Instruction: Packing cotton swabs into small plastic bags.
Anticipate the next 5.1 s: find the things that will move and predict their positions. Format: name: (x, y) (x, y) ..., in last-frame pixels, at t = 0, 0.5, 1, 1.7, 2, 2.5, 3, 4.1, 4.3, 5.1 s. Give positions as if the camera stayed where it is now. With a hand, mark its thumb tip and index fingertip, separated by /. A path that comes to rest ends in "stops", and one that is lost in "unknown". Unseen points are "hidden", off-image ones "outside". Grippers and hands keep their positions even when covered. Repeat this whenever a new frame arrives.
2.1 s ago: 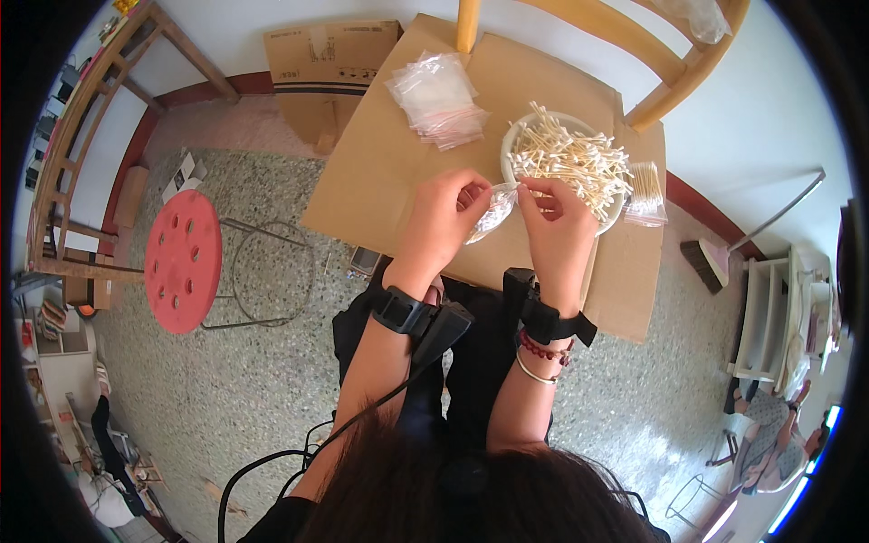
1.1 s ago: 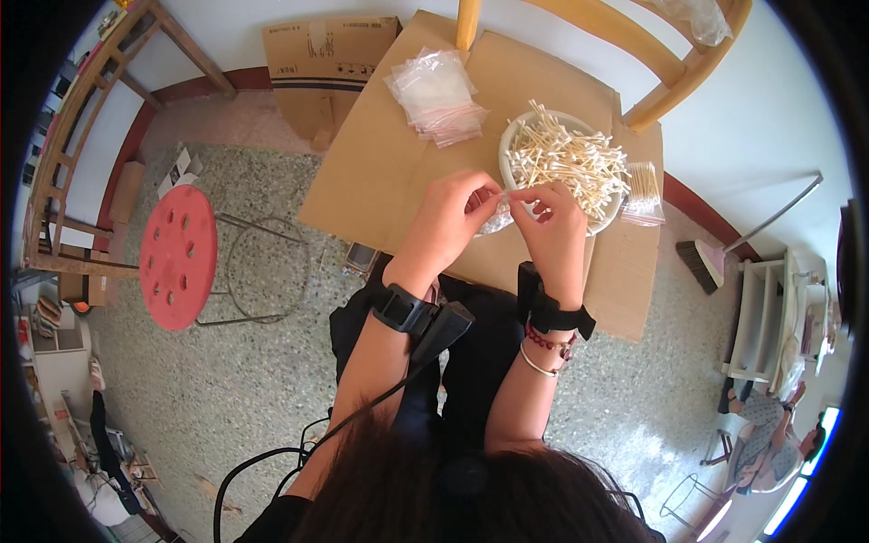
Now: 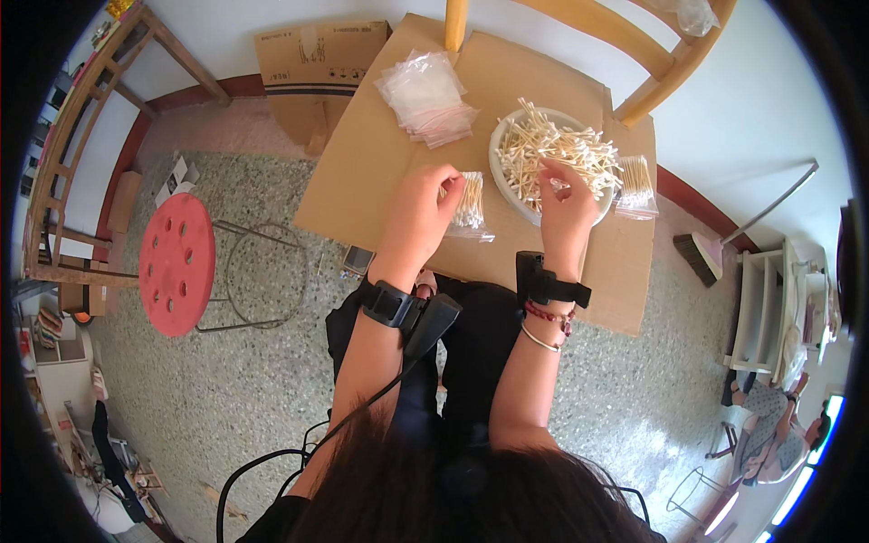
small clear bag of cotton swabs: (468, 205) (468, 205) (468, 205) (468, 205) (468, 205) (463, 203) (464, 198) (483, 200) (484, 200) (479, 190)
wooden cotton swab: hidden (510, 174) (500, 178) (487, 184) (493, 185) (579, 178) (568, 168) (492, 183) (491, 184) hidden
left hand: (467, 191)/(461, 183) (502, 186)/(501, 164) (498, 187)/(499, 172) (491, 191)/(487, 176) (486, 192)/(485, 175) (470, 246)/(469, 225) (468, 228)/(469, 222) (483, 183)/(479, 178) (483, 184)/(480, 179) (476, 178)/(473, 171)
right hand: (544, 181)/(543, 163) (512, 181)/(525, 151) (518, 185)/(523, 167) (506, 194)/(512, 177) (510, 195)/(520, 181) (576, 176)/(582, 174) (569, 170)/(585, 164) (501, 188)/(509, 183) (501, 190)/(506, 183) (526, 185)/(525, 171)

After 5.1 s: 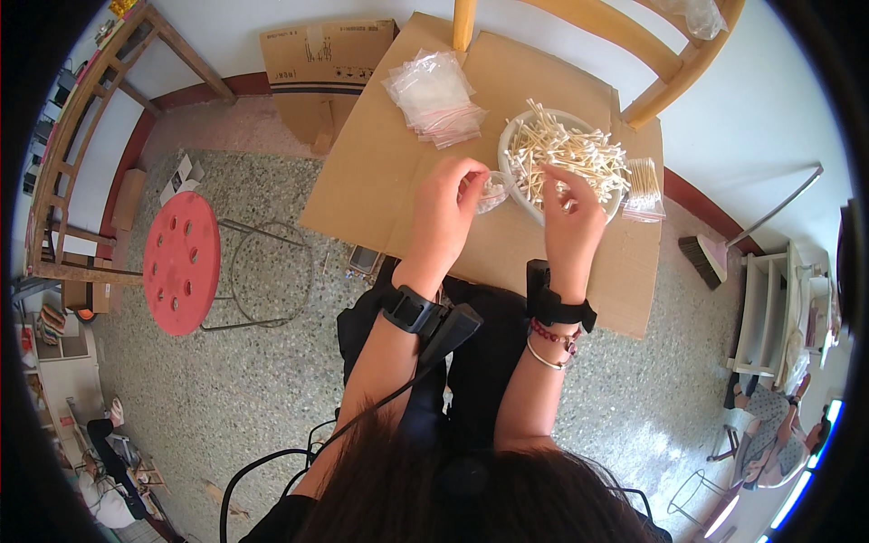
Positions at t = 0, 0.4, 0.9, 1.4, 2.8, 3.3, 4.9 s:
small clear bag of cotton swabs: (490, 191) (478, 210) (491, 225) (491, 225) (491, 225) (491, 225) (508, 210)
wooden cotton swab: hidden hidden (551, 158) (523, 174) (527, 177) (564, 176) (504, 194)
left hand: (486, 179)/(484, 172) (484, 234)/(478, 230) (508, 183)/(509, 173) (521, 178)/(523, 170) (523, 185)/(523, 171) (512, 240)/(500, 216) (495, 190)/(501, 174)
right hand: (537, 187)/(535, 173) (533, 192)/(539, 192) (546, 187)/(549, 182) (523, 187)/(530, 179) (531, 184)/(540, 173) (567, 183)/(570, 182) (510, 202)/(516, 194)

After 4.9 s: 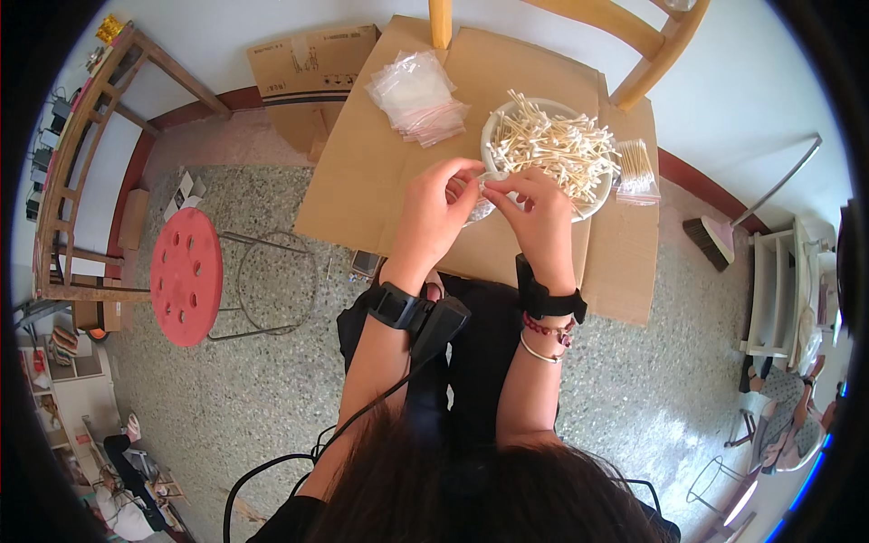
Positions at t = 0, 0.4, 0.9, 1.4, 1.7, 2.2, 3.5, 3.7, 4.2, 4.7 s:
small clear bag of cotton swabs: (479, 201) (481, 204) (454, 188) (459, 202) (459, 202) (459, 202) (459, 202) (459, 202) (449, 187) (477, 195)
wooden cotton swab: hidden hidden hidden (539, 155) (524, 162) (498, 165) (528, 168) (551, 178) (540, 168) (496, 172)
left hand: (477, 183)/(482, 166) (479, 189)/(486, 169) (460, 203)/(465, 178) (482, 191)/(473, 151) (506, 188)/(501, 162) (493, 178)/(491, 161) (482, 178)/(480, 164) (481, 182)/(477, 168) (459, 215)/(455, 205) (469, 178)/(465, 175)
right hand: (492, 193)/(498, 185) (488, 200)/(495, 193) (501, 181)/(502, 169) (533, 160)/(541, 149) (530, 166)/(545, 139) (504, 173)/(523, 140) (543, 179)/(543, 176) (557, 171)/(559, 169) (547, 165)/(563, 148) (506, 173)/(510, 162)

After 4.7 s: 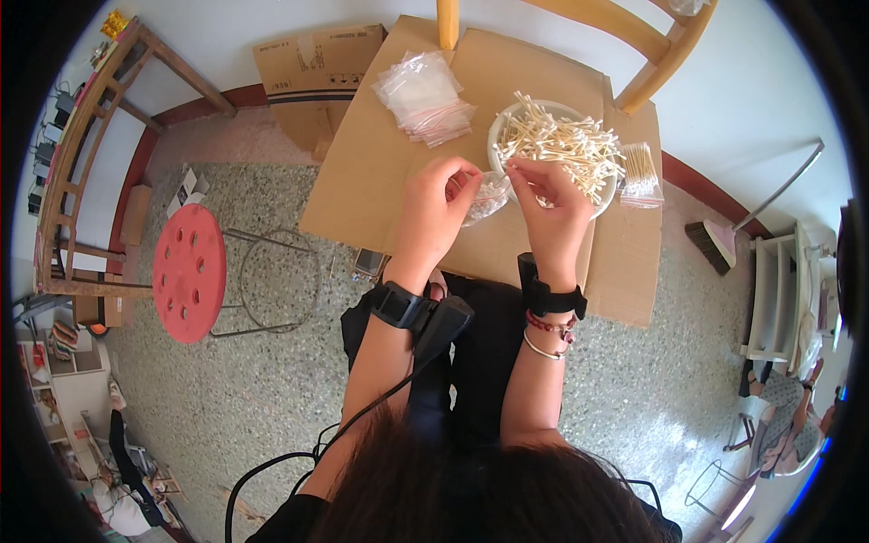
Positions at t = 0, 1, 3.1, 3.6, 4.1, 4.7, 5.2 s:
small clear bag of cotton swabs: (487, 195) (485, 193) (472, 223) (475, 199) (486, 202) stops
wooden cotton swab: hidden hidden hidden hidden hidden (528, 156) (551, 156)
left hand: (478, 178)/(474, 176) (483, 181)/(477, 179) (492, 232)/(494, 213) (483, 229)/(494, 204) (503, 181)/(496, 162) (515, 160)/(513, 155) (521, 160)/(523, 148)

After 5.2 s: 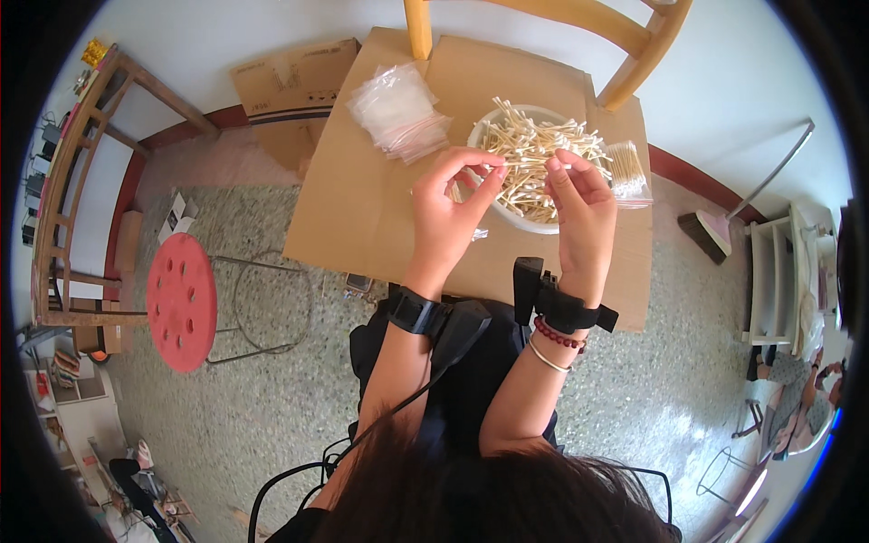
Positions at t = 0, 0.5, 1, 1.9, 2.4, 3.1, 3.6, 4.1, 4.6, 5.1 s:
small clear bag of cotton swabs: (462, 223) (462, 223) (462, 223) (462, 223) (441, 203) (459, 209) (451, 211) (443, 201) (419, 213) (423, 236)
wooden cotton swab: (528, 166) (508, 166) (487, 175) (477, 141) (526, 146) (472, 176) hidden hidden hidden hidden
left hand: (497, 173)/(497, 160) (498, 177)/(494, 162) (491, 179)/(488, 164) (478, 180)/(471, 174) (454, 225)/(448, 222) (456, 186)/(452, 181) (457, 182)/(453, 177) (451, 178)/(446, 172) (448, 228)/(440, 224) (434, 187)/(428, 175)
right hand: (547, 165)/(553, 149) (532, 164)/(542, 137) (490, 179)/(494, 164) (513, 155)/(513, 141) (526, 150)/(543, 130) (478, 175)/(484, 154) (472, 196)/(477, 187) (503, 175)/(505, 167) (499, 192)/(504, 189) (514, 155)/(509, 154)

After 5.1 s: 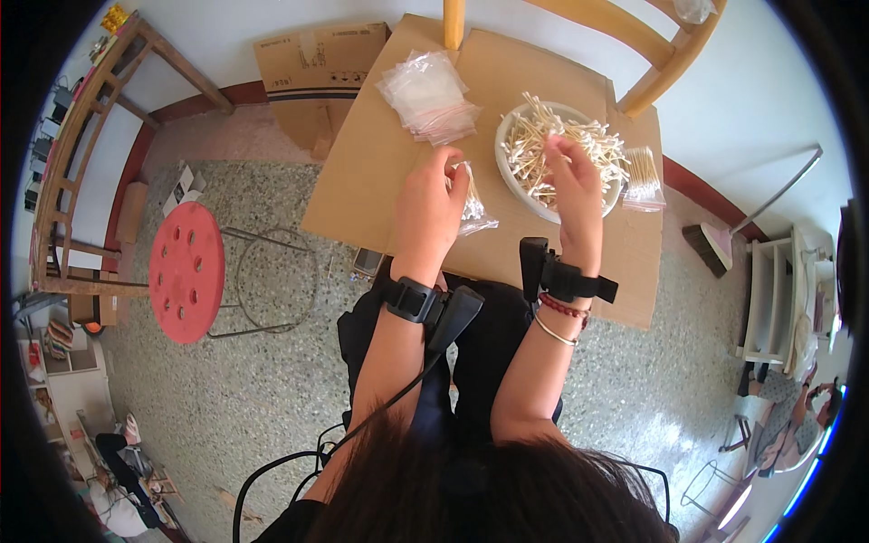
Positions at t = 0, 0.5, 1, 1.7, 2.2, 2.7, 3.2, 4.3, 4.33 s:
wooden cotton swab: (551, 140) (535, 147) (521, 149) (503, 148) (500, 147) (537, 150) (532, 143) (473, 168) (472, 170)
left hand: (464, 172)/(458, 160) (510, 165)/(511, 149) (507, 157)/(504, 145) (495, 156)/(491, 144) (494, 149)/(491, 140) (502, 189)/(485, 180) (462, 211)/(457, 207) (461, 170)/(459, 166) (461, 170)/(459, 166)
right hand: (544, 148)/(538, 147) (556, 147)/(547, 142) (543, 152)/(541, 152) (501, 158)/(508, 146) (512, 158)/(516, 137) (545, 153)/(550, 146) (544, 144)/(556, 123) (484, 172)/(489, 164) (483, 174)/(488, 167)

